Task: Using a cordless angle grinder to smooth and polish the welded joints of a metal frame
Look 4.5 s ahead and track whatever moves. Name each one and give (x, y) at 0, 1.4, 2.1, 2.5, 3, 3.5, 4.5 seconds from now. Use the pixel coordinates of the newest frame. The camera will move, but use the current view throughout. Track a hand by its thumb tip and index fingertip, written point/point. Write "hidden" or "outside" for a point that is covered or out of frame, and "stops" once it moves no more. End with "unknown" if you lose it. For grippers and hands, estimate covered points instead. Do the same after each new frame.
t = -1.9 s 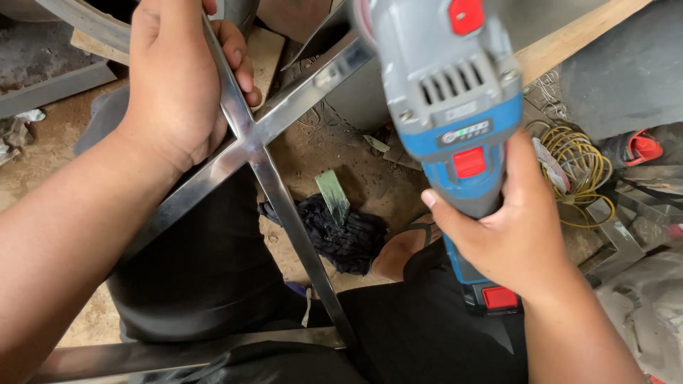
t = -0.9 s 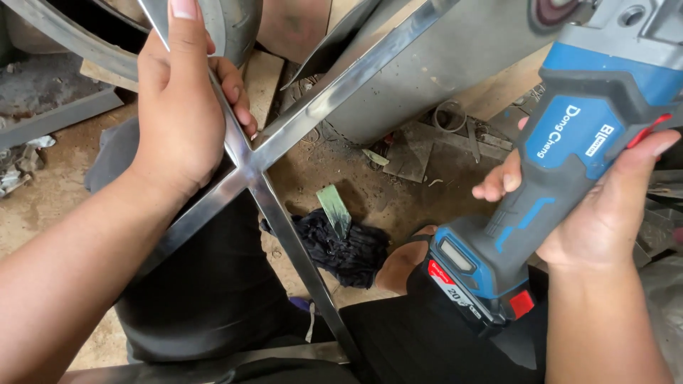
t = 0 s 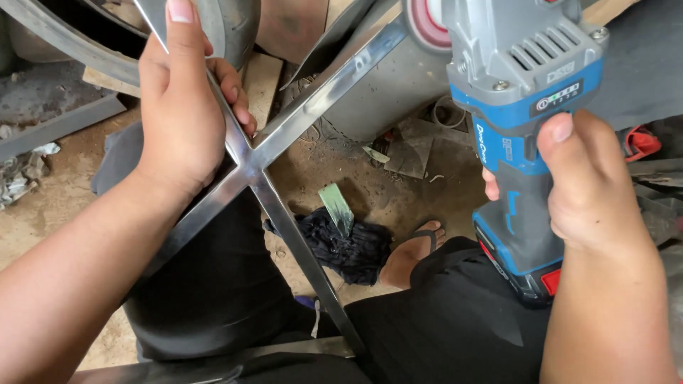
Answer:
blue and grey cordless angle grinder: (530, 123) (512, 116) (504, 118) (505, 113) (475, 137) (498, 119) (459, 168)
left hand: (174, 6)/(207, 57) (184, 13)/(208, 54) (185, 14)/(210, 54) (185, 14)/(208, 55) (189, 12)/(208, 55) (177, 11)/(205, 56) (185, 21)/(205, 56)
right hand: (546, 121)/(490, 154) (516, 114)/(515, 153) (508, 116)/(508, 146) (508, 111)/(508, 146) (480, 139)/(476, 144) (501, 126)/(498, 142) (471, 178)/(465, 165)

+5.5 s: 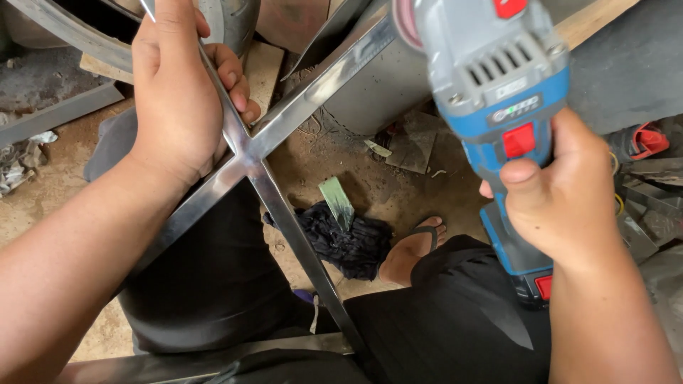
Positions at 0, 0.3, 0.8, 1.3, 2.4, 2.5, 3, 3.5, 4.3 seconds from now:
blue and grey cordless angle grinder: (510, 123) (532, 102) (523, 106) (484, 147) (473, 144) (465, 154) (573, 88) (681, 204) (678, 197)
shiny steel cross-braced frame: (249, 157) (248, 156) (246, 157) (248, 156) (247, 157) (247, 157) (248, 155) (252, 150) (248, 138)
left hand: outside/(199, 36) outside/(201, 37) outside/(196, 34) outside/(198, 35) outside/(196, 36) outside/(197, 36) outside/(201, 29) (200, 6)/(212, 58) (198, 14)/(197, 18)
right hand: (509, 166)/(513, 153) (474, 149)/(535, 125) (472, 145)/(532, 114) (449, 184)/(508, 140) (437, 176)/(501, 101) (431, 184)/(490, 106) (514, 118)/(573, 108) outside/(610, 180) outside/(613, 171)

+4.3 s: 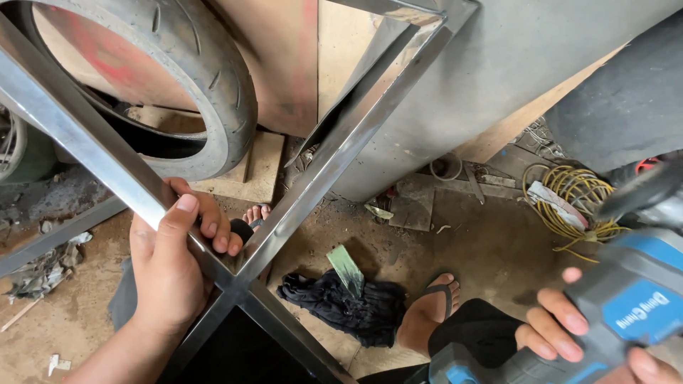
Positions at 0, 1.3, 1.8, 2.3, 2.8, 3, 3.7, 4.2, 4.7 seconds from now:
blue and grey cordless angle grinder: (635, 304) (632, 355) (615, 365) (565, 266) (510, 298) (491, 318) (424, 346) (455, 323) (430, 341)
shiny steel cross-braced frame: (237, 286) (220, 299) (260, 285) (262, 279) (267, 281) (264, 285) (267, 282) stops
left hand: (191, 199)/(191, 198) (195, 218)/(180, 214) (247, 199)/(236, 200) (245, 191)/(233, 178) (246, 187)/(240, 178) (237, 187)/(238, 181) (244, 186)/(243, 182) (247, 189)/(245, 181) (249, 190)/(247, 181)
right hand: (664, 343)/(574, 273) outside/(572, 319) outside/(555, 321) (647, 329)/(501, 287) (536, 336)/(479, 330) (509, 370)/(463, 358) outside/(417, 339) (474, 376)/(430, 344) outside/(424, 355)

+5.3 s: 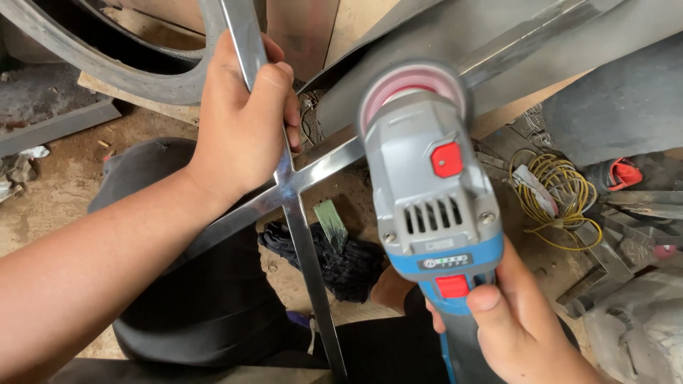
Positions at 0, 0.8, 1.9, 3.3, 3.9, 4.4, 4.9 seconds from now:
blue and grey cordless angle grinder: (444, 256) (468, 236) (531, 188) (524, 190) (512, 201) (632, 202) (578, 198)
shiny steel cross-braced frame: (287, 187) (285, 184) (278, 182) (277, 182) (277, 182) (276, 172) (275, 168)
left hand: (280, 68)/(276, 62) (278, 66)/(276, 59) (272, 65)/(271, 57) (273, 62)/(272, 53) (273, 63)/(273, 56) (266, 54)/outside (534, 309)/(509, 280)
right hand: (485, 287)/(435, 250) (509, 276)/(451, 246) (566, 219)/(484, 214) (566, 219)/(477, 213) (554, 232)/(488, 217) outside/(550, 220) (654, 240)/(530, 242)

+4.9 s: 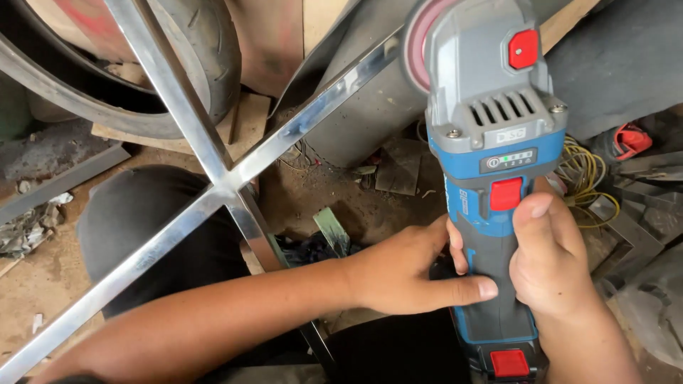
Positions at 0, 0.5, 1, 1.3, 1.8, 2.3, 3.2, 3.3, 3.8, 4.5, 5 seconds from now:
blue and grey cordless angle grinder: (497, 173) (466, 164) (445, 184) (435, 190) (434, 190) (436, 187) (426, 196) (437, 185) (433, 188) (441, 172) (449, 160)
left hand: (479, 285)/(463, 261) (480, 307)/(476, 222) (471, 305)/(475, 230) (469, 305)/(467, 230) (468, 309)/(464, 236) (468, 314)/(462, 239) (469, 318)/(453, 241) (470, 315)/(452, 234) (470, 317)/(451, 235) (467, 304)/(456, 240) (473, 305)/(460, 266)
right hand: (537, 199)/(463, 220) (481, 178)/(438, 209) (458, 204)/(428, 206) (450, 208)/(420, 199) (443, 207)/(416, 203) (440, 203)/(415, 210) (433, 210)/(409, 208) (438, 198)/(412, 205) (438, 203)/(409, 207) (446, 190)/(416, 203) (456, 205)/(438, 188)

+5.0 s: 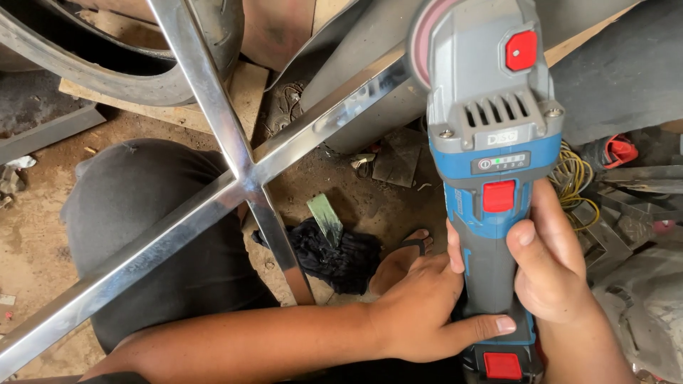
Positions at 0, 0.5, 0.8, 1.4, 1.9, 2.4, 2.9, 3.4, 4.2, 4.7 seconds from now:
blue and grey cordless angle grinder: (495, 173) (493, 177) (468, 201) (456, 205) (450, 210) (458, 201) (485, 178) (465, 193) (479, 177) (446, 201)
left hand: (506, 327)/(480, 277) (502, 320)/(478, 241) (500, 322)/(482, 260) (499, 326)/(475, 274) (502, 336)/(474, 262) (497, 326)/(469, 239) (502, 323)/(477, 242) (495, 328)/(473, 243) stops
right hand: (519, 230)/(484, 204) (513, 223)/(478, 208) (496, 241)/(455, 200) (489, 246)/(451, 204) (488, 252)/(449, 214) (483, 241)/(443, 203) (505, 224)/(465, 196) (486, 236)/(445, 203) (495, 224)/(457, 197) (475, 243)/(436, 201)

